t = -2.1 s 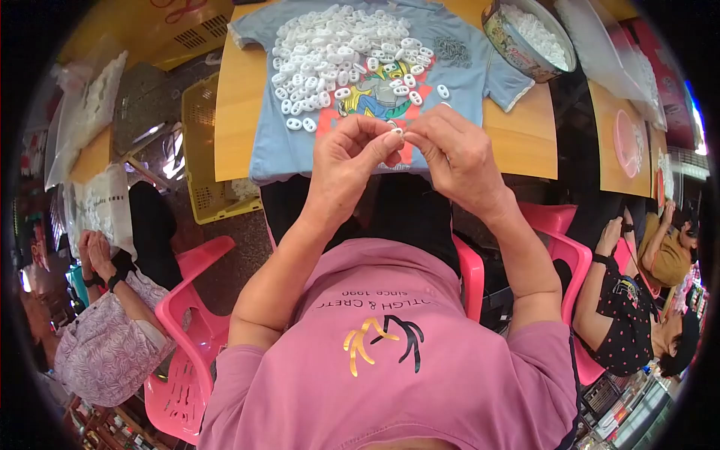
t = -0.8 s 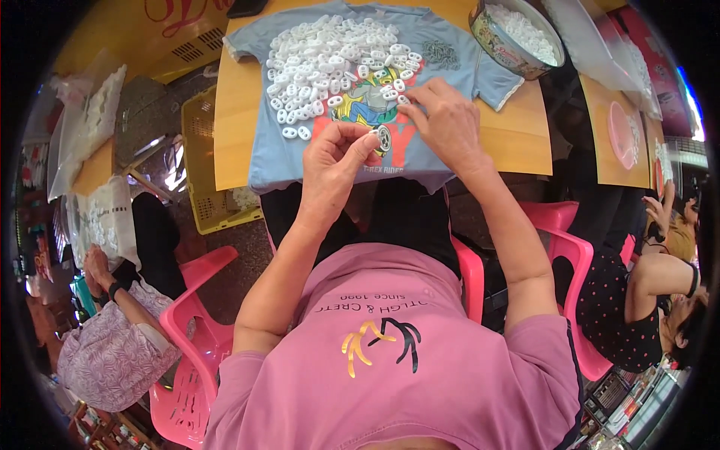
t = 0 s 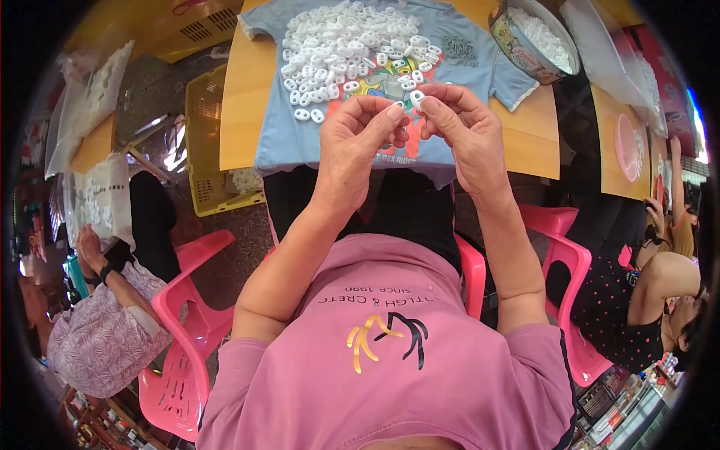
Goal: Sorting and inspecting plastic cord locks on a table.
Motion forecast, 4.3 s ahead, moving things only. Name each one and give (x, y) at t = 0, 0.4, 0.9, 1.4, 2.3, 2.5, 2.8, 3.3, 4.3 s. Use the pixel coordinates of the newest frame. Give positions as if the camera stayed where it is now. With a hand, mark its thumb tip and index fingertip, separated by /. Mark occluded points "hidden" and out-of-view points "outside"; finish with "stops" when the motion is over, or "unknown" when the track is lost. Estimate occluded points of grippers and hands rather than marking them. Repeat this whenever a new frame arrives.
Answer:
white cord lock plunger: (399, 105) (397, 104) (396, 106) (390, 125) (255, 180) (203, 184) hidden hidden hidden
white two-hole cord lock shell: (417, 99) (415, 98) (404, 103) (397, 121) (263, 180) (205, 184) hidden hidden hidden
white cord lock plunger: (399, 62) (399, 62) (399, 62) (399, 62) (399, 62) (399, 62) hidden hidden (401, 125)
left hand: (394, 109)/(394, 107) (394, 106)/(392, 108) (395, 111)/(395, 111) (389, 130)/(397, 113) (260, 189)/(281, 159) (211, 183)/(212, 166) (207, 178)/(190, 173) (311, 138)/(312, 120) (394, 131)/(395, 122)
right hand: (429, 103)/(420, 91) (425, 105)/(421, 90) (412, 115)/(410, 99) (417, 123)/(405, 89) (355, 132)/(345, 114) (414, 70)/(412, 65) (402, 64)/(401, 58) (394, 82)/(392, 89) (454, 67)/(455, 63)

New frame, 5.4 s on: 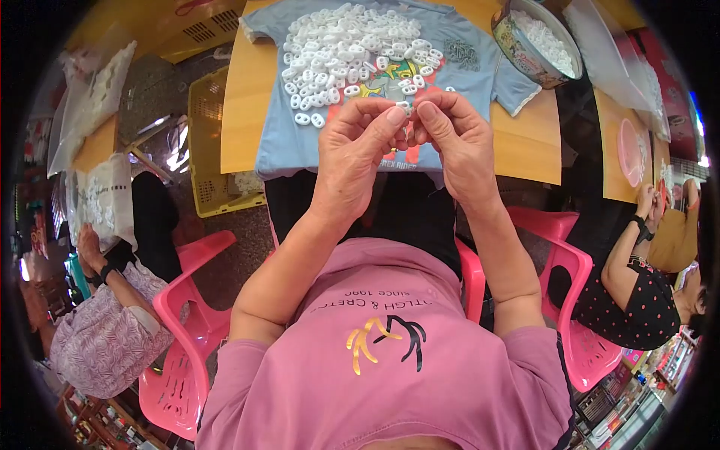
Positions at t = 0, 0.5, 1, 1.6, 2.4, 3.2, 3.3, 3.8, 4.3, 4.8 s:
white cord lock plunger: (403, 106) (401, 108) (405, 110) (403, 109) (400, 120) (404, 122) (400, 121) (381, 111) (376, 102) (386, 100)
white two-hole cord lock shell: (409, 89) (409, 89) (409, 89) (409, 89) (409, 89) (409, 89) (409, 89) (405, 90) (410, 85) (403, 104)
left hand: (395, 111)/(397, 107) (395, 117)/(395, 109) (399, 119)/(399, 114) (398, 118)/(397, 112) (394, 128)/(395, 124) (400, 130)/(399, 127) (398, 127)/(397, 124) (378, 117)/(379, 117) (372, 107)/(374, 108) (380, 104)/(382, 98)
right hand: (424, 109)/(414, 104) (418, 110)/(412, 107) (422, 110)/(418, 108) (420, 109)/(414, 110) (415, 124)/(422, 115) (411, 128)/(413, 127) (411, 126)/(409, 128) (413, 87)/(419, 81) (422, 87)/(414, 80) (416, 103)/(409, 90)

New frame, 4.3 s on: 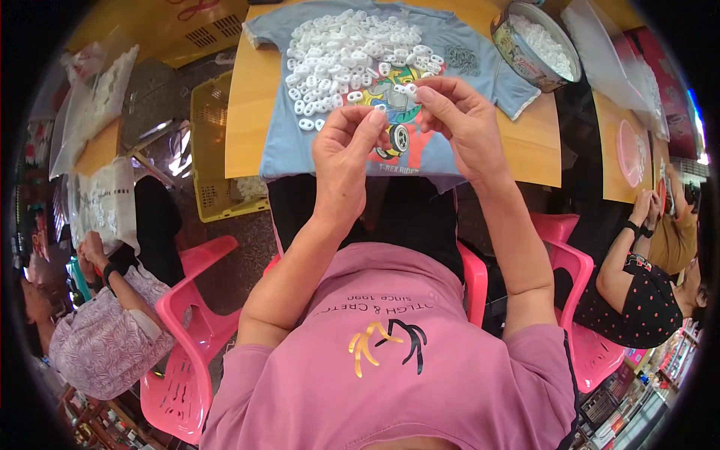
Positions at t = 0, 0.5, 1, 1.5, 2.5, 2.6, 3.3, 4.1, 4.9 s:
white cord lock plunger: (380, 108) (390, 106) (394, 111) (394, 115) (397, 113) (397, 113) (395, 127) (390, 124) (382, 126)
white two-hole cord lock shell: (413, 91) (406, 110) (407, 112) (407, 115) (406, 113) (406, 113) (414, 118) (406, 120) (387, 122)
left hand: (376, 112)/(378, 114) (385, 110)/(386, 104) (390, 117)/(391, 110) (389, 121)/(391, 117) (395, 121)/(394, 119) (394, 121)/(394, 120) (394, 132)/(393, 133) (389, 132)/(389, 130) (381, 134)/(382, 134)
right hand: (425, 93)/(417, 86) (419, 108)/(412, 96) (417, 115)/(406, 100) (421, 118)/(410, 104) (415, 120)/(414, 104) (413, 121)/(412, 106) (418, 125)/(417, 111) (413, 125)/(412, 111) (395, 127)/(389, 116)

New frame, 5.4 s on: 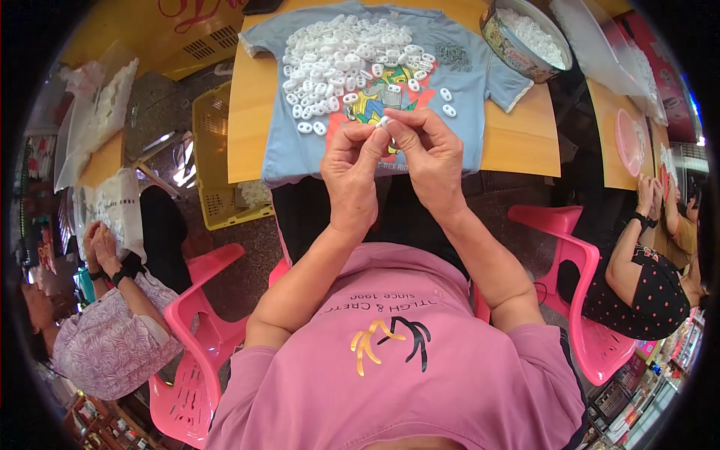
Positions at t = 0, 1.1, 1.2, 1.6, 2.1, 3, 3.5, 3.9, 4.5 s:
white cord lock plunger: (380, 124) (356, 159) (358, 154) (368, 135) (375, 132) (372, 134) (378, 130) stops
white two-hole cord lock shell: (385, 120) (357, 159) (359, 154) (369, 135) (381, 128) (410, 110) (394, 124) stops
left hand: (380, 134)/(378, 130) (355, 170)/(384, 150) (355, 168)/(384, 149) (360, 141)/(388, 118) (376, 140)/(373, 135) (372, 140)/(370, 142) (377, 137)/(373, 136) stops
right hand: (392, 126)/(388, 113) (368, 161)/(378, 96) (370, 159)/(379, 95) (383, 139)/(384, 91) (394, 133)/(384, 117) (416, 117)/(412, 102) (403, 127)/(392, 113) stops

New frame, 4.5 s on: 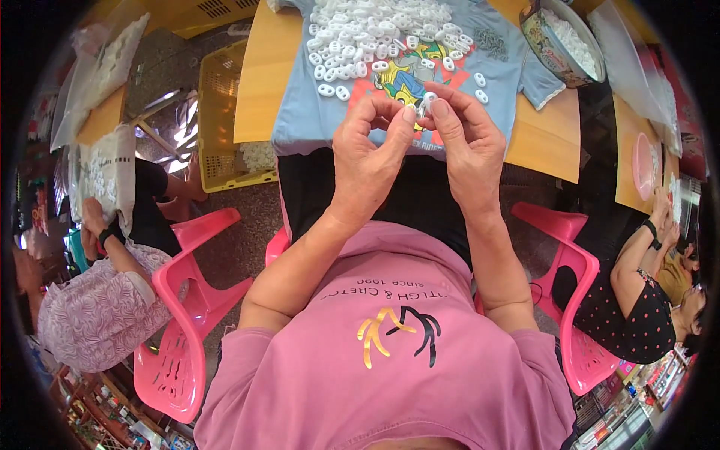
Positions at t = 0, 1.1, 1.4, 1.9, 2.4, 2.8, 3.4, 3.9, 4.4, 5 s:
white cord lock plunger: (411, 106) (411, 102) (408, 106) (393, 127) (300, 116) (205, 140) hidden hidden hidden hidden
white two-hole cord lock shell: (430, 100) (415, 99) (415, 102) (395, 127) (306, 117) (206, 140) hidden hidden hidden hidden
white cord lock plunger: (428, 64) (428, 64) (428, 64) (428, 64) (428, 64) (423, 63) (422, 65) (421, 67) (409, 77) (407, 91)
left hand: (410, 114)/(404, 114) (409, 111)/(405, 112) (402, 109)/(407, 95) (402, 134)/(427, 123) (306, 123)/(319, 92) (213, 134)/(204, 124) (313, 100)/(310, 78) (397, 82)/(404, 69) (400, 87)/(402, 74) (402, 99)/(408, 85)
right hand: (439, 105)/(430, 88) (424, 106)/(418, 88) (425, 104)/(420, 77) (412, 130)/(423, 71) (406, 111)/(407, 77) (436, 69)/(436, 61) (425, 64)/(432, 63) (435, 64)/(441, 61) (419, 83)/(421, 74) (419, 90)/(415, 80)

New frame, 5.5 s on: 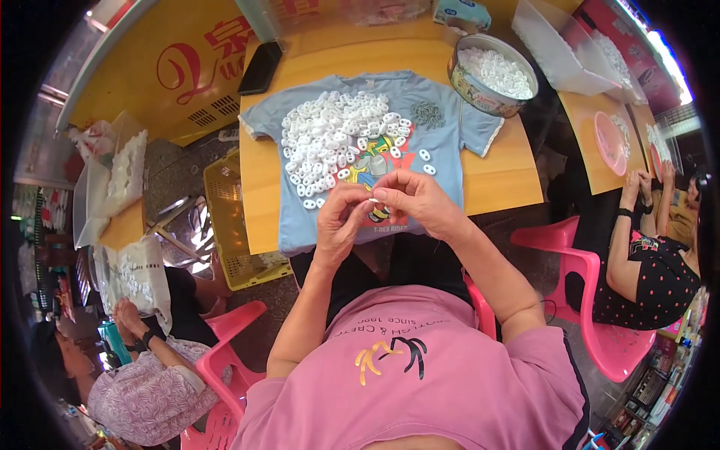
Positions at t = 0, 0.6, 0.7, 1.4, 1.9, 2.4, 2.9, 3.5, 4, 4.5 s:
white cord lock plunger: (374, 200) (384, 187) (385, 186) (386, 187) (390, 190) (392, 191) (386, 187) (387, 176) (384, 187) (381, 184)
left hand: (370, 205)/(370, 195) (380, 197)/(377, 183) (383, 196)/(379, 184) (383, 194)/(385, 189) (387, 198)/(389, 193) (388, 198)/(391, 194) (384, 192)/(387, 189) (384, 182)/(385, 176) (388, 191)/(387, 188) (386, 187)/(386, 187)
right hand: (379, 195)/(375, 192) (391, 190)/(390, 188) (392, 190)/(392, 186) (434, 129)/(435, 123) (446, 135)/(448, 130) (434, 139)/(437, 134) (435, 136)/(434, 130) (405, 166)/(399, 166) (400, 173)/(395, 174) (396, 178)/(392, 178)

